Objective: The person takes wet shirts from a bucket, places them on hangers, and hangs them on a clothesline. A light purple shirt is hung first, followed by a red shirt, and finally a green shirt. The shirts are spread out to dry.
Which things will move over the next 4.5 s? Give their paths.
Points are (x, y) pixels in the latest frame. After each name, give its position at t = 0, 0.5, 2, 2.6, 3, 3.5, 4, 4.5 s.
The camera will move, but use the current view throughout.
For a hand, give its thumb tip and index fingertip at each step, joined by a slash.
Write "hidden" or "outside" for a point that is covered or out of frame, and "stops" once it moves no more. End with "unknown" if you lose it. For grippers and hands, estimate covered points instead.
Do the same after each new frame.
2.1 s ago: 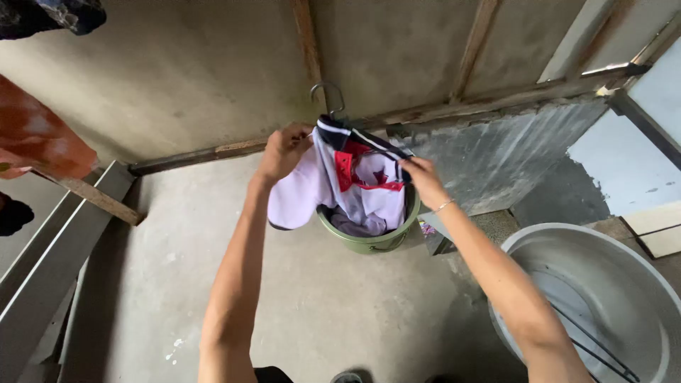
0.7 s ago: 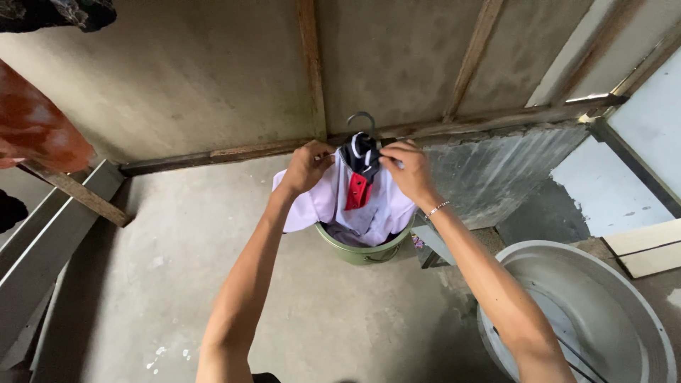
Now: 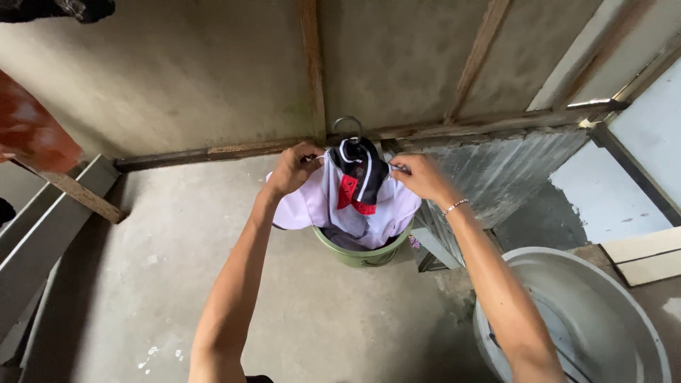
light purple polo shirt: (349, 202) (355, 110) hidden hidden hidden hidden hidden hidden
black clothes hanger: (354, 138) (366, 39) hidden hidden hidden hidden hidden hidden
left hand: (326, 160)/(327, 157) (292, 55)/(297, 44) unknown
right hand: (392, 172)/(388, 165) (439, 75)/(432, 65) unknown

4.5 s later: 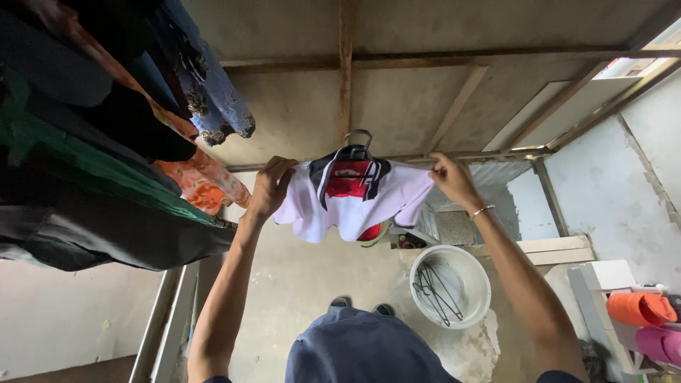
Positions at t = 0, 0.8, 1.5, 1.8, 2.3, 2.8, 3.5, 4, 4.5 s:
light purple polo shirt: (351, 202) (374, 205) (370, 203) (365, 209) (354, 213) (344, 224) (349, 243) (306, 270) (217, 296)
black clothes hanger: (355, 151) (390, 155) (390, 153) (380, 161) (367, 151) (343, 169) (361, 181) (298, 192) (188, 187)
left hand: (292, 170)/(298, 163) (301, 175)/(308, 164) (317, 180)/(323, 168) (309, 176)/(315, 171) (296, 175)/(301, 169) (318, 171)/(317, 154) (282, 210)/(288, 203) (223, 250)/(225, 244) (103, 271)/(93, 266)
right hand: (429, 176)/(430, 156) (398, 138)/(390, 138) (398, 138)/(390, 138) (406, 151)/(399, 145) (407, 183)/(406, 181) (394, 191)/(390, 188) (397, 210)/(401, 193) (367, 220)/(361, 207) (277, 217)/(276, 212)

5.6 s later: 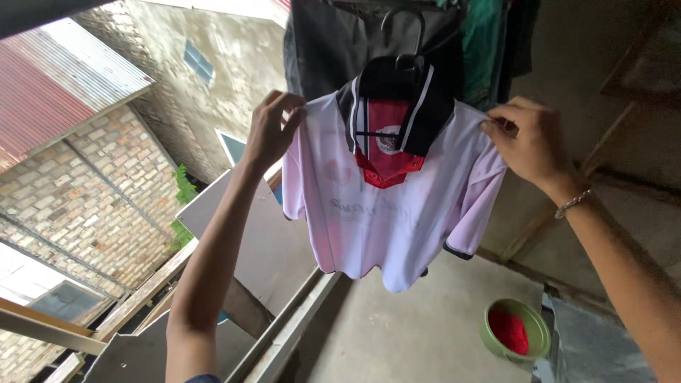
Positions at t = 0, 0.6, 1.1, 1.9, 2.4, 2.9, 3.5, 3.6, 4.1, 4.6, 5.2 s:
light purple polo shirt: (385, 191) (361, 141) (343, 129) (353, 129) (361, 139) (362, 152) (359, 152) (358, 146) (358, 146) (369, 139) (363, 136)
black clothes hanger: (399, 64) outside outside outside stops
left hand: (302, 109)/(305, 104) (259, 20)/(262, 17) (235, 12)/(239, 9) (266, 136)/(264, 140) (322, 196)/(317, 195) (297, 221)/(295, 220) (296, 243)/(293, 228) (285, 226)/(279, 207) (243, 16)/outside (266, 25)/(265, 16) outside
right hand: (481, 124)/(487, 124) (467, 15)/(475, 14) outside/(439, 2) (435, 117)/(461, 124) (400, 201)/(416, 186) (415, 233)/(423, 225) (414, 250)/(419, 238) (442, 230)/(452, 218) (493, 34)/(486, 27) (492, 20)/(493, 19) outside

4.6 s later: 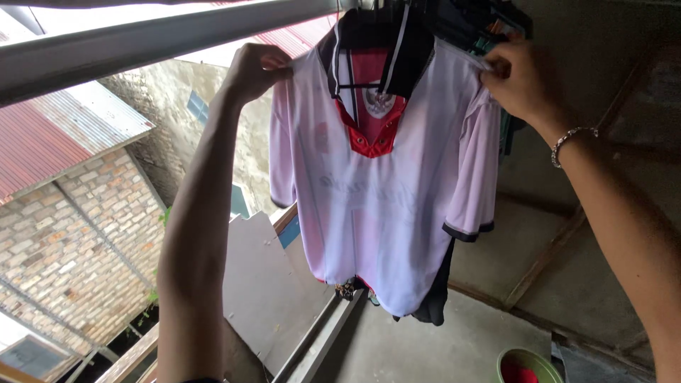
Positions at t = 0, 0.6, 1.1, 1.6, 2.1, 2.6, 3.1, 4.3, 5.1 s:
light purple polo shirt: (378, 170) (374, 166) (374, 172) (374, 174) (376, 171) (378, 170) (379, 181) (379, 204) (381, 203)
left hand: (290, 72)/(290, 66) (325, 24)/(329, 20) (292, 70)/(292, 68) (274, 90)/(274, 86) (281, 70)/(285, 69) (296, 163)/(295, 153) (332, 244)/(326, 242) (302, 288)/(299, 287) (308, 281)/(310, 273)
right hand: (483, 73)/(483, 72) (430, 33)/(429, 30) (437, 62)/(434, 49) (453, 72)/(454, 61) (491, 91)/(505, 100) (462, 154)/(480, 156) (412, 257)/(418, 250) (424, 292)/(433, 290) (449, 292)/(451, 294)

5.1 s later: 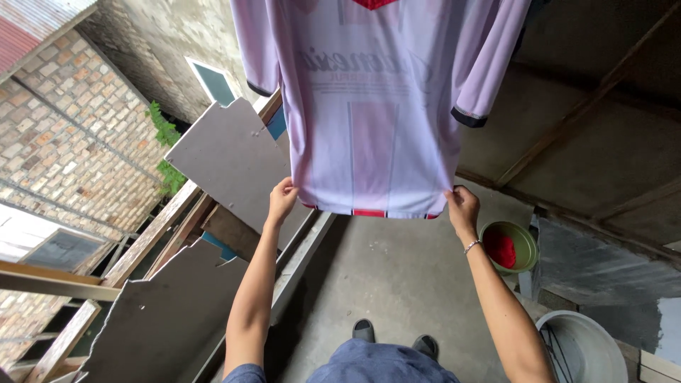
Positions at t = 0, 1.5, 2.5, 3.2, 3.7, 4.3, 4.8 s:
light purple polo shirt: (375, 96) (375, 73) (349, 102) (349, 102) (349, 102) hidden hidden
left hand: (298, 190)/(299, 181) (324, 144)/(319, 143) (340, 227)/(334, 211) (468, 254)/(476, 236) (539, 243)/(544, 225) (525, 237)/(530, 227) (504, 244)/(508, 237)
right hand: (447, 192)/(449, 194) (424, 152)/(421, 151) (451, 237)/(452, 234) (561, 290)/(563, 284) (617, 284)/(615, 280) (557, 260)/(556, 257) (522, 248)/(520, 245)

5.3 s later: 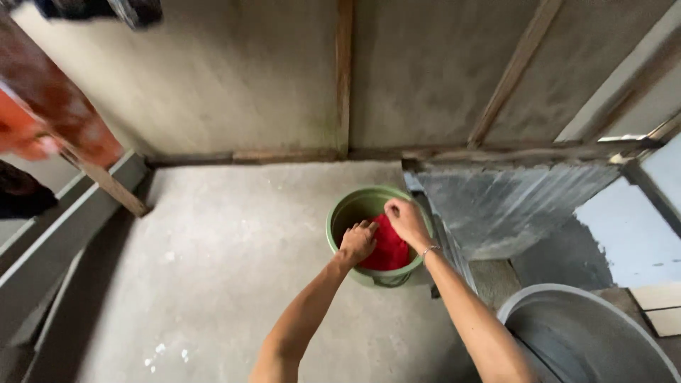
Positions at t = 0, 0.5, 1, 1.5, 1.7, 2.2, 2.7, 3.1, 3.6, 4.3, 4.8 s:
red shirt: (385, 245) (391, 254) (386, 254) (377, 251) (375, 259) (372, 251) (369, 232) (375, 236) (372, 254) (353, 240) (376, 240)
left hand: (376, 241)/(377, 228) (375, 249)/(374, 241) (380, 252)/(377, 245) (381, 267)/(368, 258) (365, 264)/(364, 267) (373, 227)/(375, 220) (350, 183)/(349, 175) (345, 210)/(344, 198) (381, 222)/(370, 206) (344, 194)/(336, 193) (367, 218)/(366, 210)
right hand: (386, 208)/(382, 208) (398, 219)/(394, 219) (403, 226)/(401, 224) (381, 236)/(378, 237) (378, 248)/(374, 248) (373, 246)/(378, 238) (394, 225)/(395, 223) (399, 207)/(403, 208) (368, 197)/(376, 202) (378, 246)/(378, 236) (398, 201)/(401, 207)

